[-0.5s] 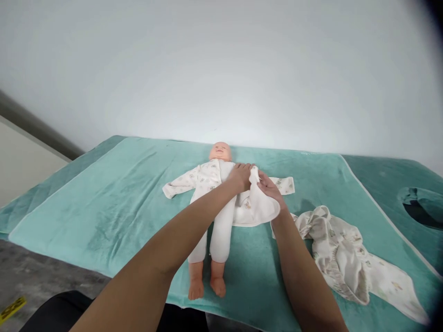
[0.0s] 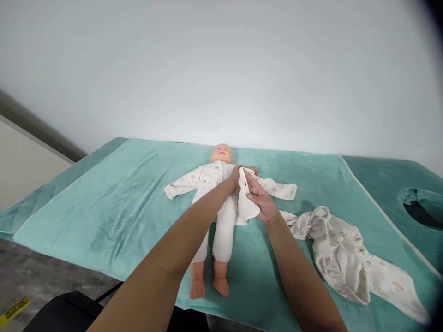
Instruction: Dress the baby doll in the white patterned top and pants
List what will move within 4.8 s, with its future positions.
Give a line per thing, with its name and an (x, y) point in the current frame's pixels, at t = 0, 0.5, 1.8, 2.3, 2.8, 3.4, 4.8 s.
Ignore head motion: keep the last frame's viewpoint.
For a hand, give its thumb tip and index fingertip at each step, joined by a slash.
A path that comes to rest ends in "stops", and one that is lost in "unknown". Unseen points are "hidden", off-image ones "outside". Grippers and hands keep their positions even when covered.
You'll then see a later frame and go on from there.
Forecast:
white patterned baby top: (226, 189) (227, 190) (218, 198) stops
white patterned baby pants: (344, 255) (344, 255) (337, 252) (294, 308) (168, 269) (122, 314) outside
right hand: (246, 195)/(241, 171) (235, 203)/(231, 178) (322, 261)/(332, 260) (257, 221)/(268, 221) (170, 239)/(183, 211) (145, 249)/(166, 219) (142, 313)/(158, 251)

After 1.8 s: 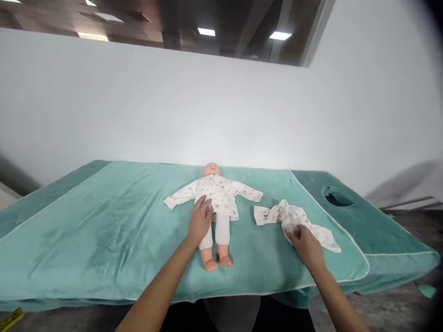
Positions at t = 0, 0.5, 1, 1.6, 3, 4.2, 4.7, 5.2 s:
white patterned baby pants: (294, 221) (273, 228) (212, 216) (208, 216) (202, 224) (210, 266) (217, 278) (221, 259)
left hand: (211, 210)/(213, 202) (210, 216)/(199, 204) (204, 196)/(204, 186) (202, 184)/(201, 181) (203, 190)/(205, 180) (221, 206)/(224, 207) (209, 245)/(211, 238) (223, 256)/(220, 237)
right hand: (289, 233)/(295, 233) (249, 199)/(255, 200) (217, 194)/(218, 185) (208, 197)/(207, 192) (214, 219)/(205, 207) (209, 288)/(198, 282) (213, 296)/(212, 298) (223, 254)/(218, 243)

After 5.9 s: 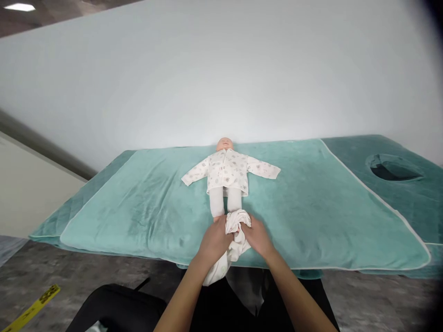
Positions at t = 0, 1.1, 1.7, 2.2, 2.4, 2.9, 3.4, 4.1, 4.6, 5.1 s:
white patterned baby pants: (233, 240) (230, 215) (226, 203) (219, 207) (216, 210) (220, 210) (218, 208) (218, 211) (222, 209) (223, 209)
left hand: (232, 232)/(235, 223) (233, 206)/(232, 194) (214, 174)/(216, 170) (210, 186)/(211, 176) (209, 186)/(210, 177) (217, 193)/(221, 184) (206, 184)/(215, 182) (210, 189)/(215, 186) (218, 203)/(221, 195) (212, 201)/(215, 193)
right hand: (243, 222)/(238, 220) (246, 197)/(244, 192) (251, 199)/(250, 192) (238, 189)/(238, 193) (214, 194)/(222, 194) (211, 176)/(216, 182) (215, 187)/(214, 183) (216, 206)/(216, 200) (217, 190)/(217, 192) (216, 195)/(215, 192)

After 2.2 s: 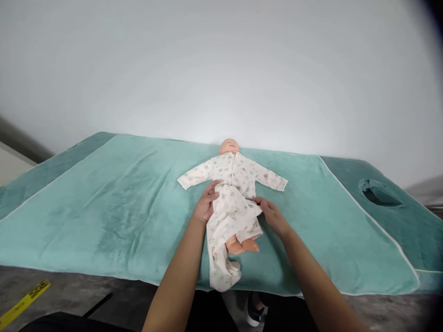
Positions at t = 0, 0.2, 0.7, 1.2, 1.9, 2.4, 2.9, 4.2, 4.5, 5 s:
white patterned baby pants: (228, 221) (227, 226) (231, 226) (229, 222) (228, 226) (233, 224) (234, 224) (243, 220) (242, 223) (243, 224)
left hand: (220, 194)/(219, 182) (219, 195)/(218, 183) (229, 204)/(230, 193) (216, 192)/(224, 189) (220, 198)/(223, 195) (229, 216)/(230, 206) (223, 214)/(223, 204) (246, 228)/(233, 202) (236, 228)/(232, 204) (236, 220)/(231, 208)
right hand: (255, 203)/(251, 206) (228, 207)/(235, 206) (227, 184)/(229, 191) (230, 199)/(225, 192) (229, 221)/(225, 212) (230, 201)/(226, 202) (230, 208)/(225, 203) (238, 211)/(233, 205) (238, 217)/(232, 206) (242, 218)/(236, 206)

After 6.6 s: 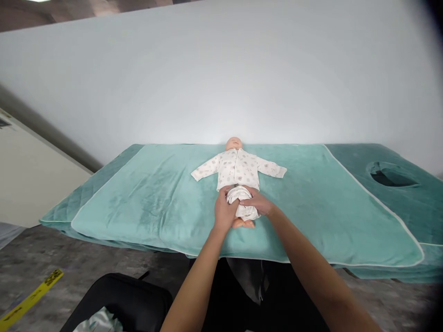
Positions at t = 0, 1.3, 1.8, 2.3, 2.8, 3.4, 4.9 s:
white patterned baby pants: (242, 202) (237, 225) (239, 229) (236, 226) (235, 226) (237, 221) (235, 225)
left hand: (236, 201)/(232, 188) (238, 230)/(226, 224) (241, 235)/(226, 228) (235, 229)/(228, 218) (230, 226)/(220, 216) (233, 224)/(220, 212) (237, 231)/(219, 214)
right hand: (241, 204)/(236, 193) (238, 219)/(233, 212) (239, 224)/(238, 216) (235, 223)/(242, 216) (241, 231)/(241, 223) (236, 227)/(232, 222) (240, 224)/(241, 222)

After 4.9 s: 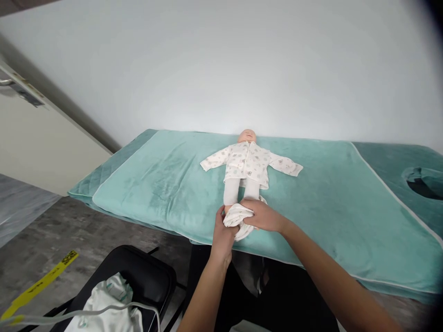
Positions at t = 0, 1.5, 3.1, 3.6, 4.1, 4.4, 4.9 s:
white patterned baby pants: (240, 218) (236, 206) (240, 207) (240, 207) (240, 207) (239, 212) (241, 211)
left hand: (241, 225)/(225, 205) (212, 197)/(216, 194) (223, 177)/(227, 168) (238, 155)/(240, 147) (231, 167)/(232, 168) (236, 201)/(239, 198) (243, 211)/(240, 207)
right hand: (245, 219)/(247, 217) (245, 205)/(244, 202) (282, 182)/(281, 177) (263, 183)/(260, 178) (258, 189)/(259, 192) (254, 205)/(257, 201) (253, 190)/(252, 192)

